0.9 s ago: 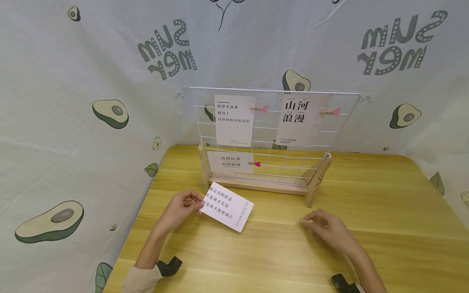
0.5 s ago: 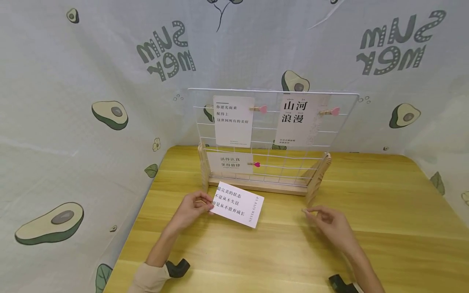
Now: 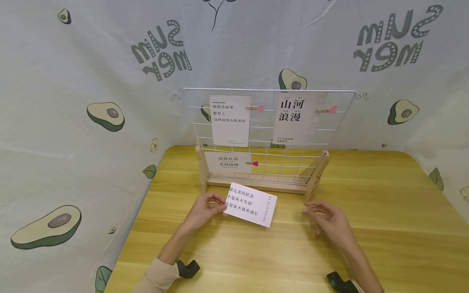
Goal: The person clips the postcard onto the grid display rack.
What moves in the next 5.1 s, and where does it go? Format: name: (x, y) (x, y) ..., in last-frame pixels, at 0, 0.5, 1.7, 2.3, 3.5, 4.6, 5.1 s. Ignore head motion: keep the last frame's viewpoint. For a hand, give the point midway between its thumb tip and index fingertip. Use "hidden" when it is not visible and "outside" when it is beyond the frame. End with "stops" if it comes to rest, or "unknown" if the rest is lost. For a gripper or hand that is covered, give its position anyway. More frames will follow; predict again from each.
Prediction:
white postcard with three lines of Chinese text (最完美的状态): (250, 204) (270, 195) (284, 173) (282, 170) (278, 169) (281, 168) (284, 167)
small wooden clothespin with yellow decoration: (310, 209) (312, 208) (302, 223) (301, 215) (306, 167) (315, 161) (311, 158)
left hand: (234, 207) (254, 198) (269, 180) (268, 176) (264, 174) (266, 173) (268, 172)
right hand: (317, 210) (314, 213) (311, 220) (315, 216) (322, 170) (331, 164) (325, 159)

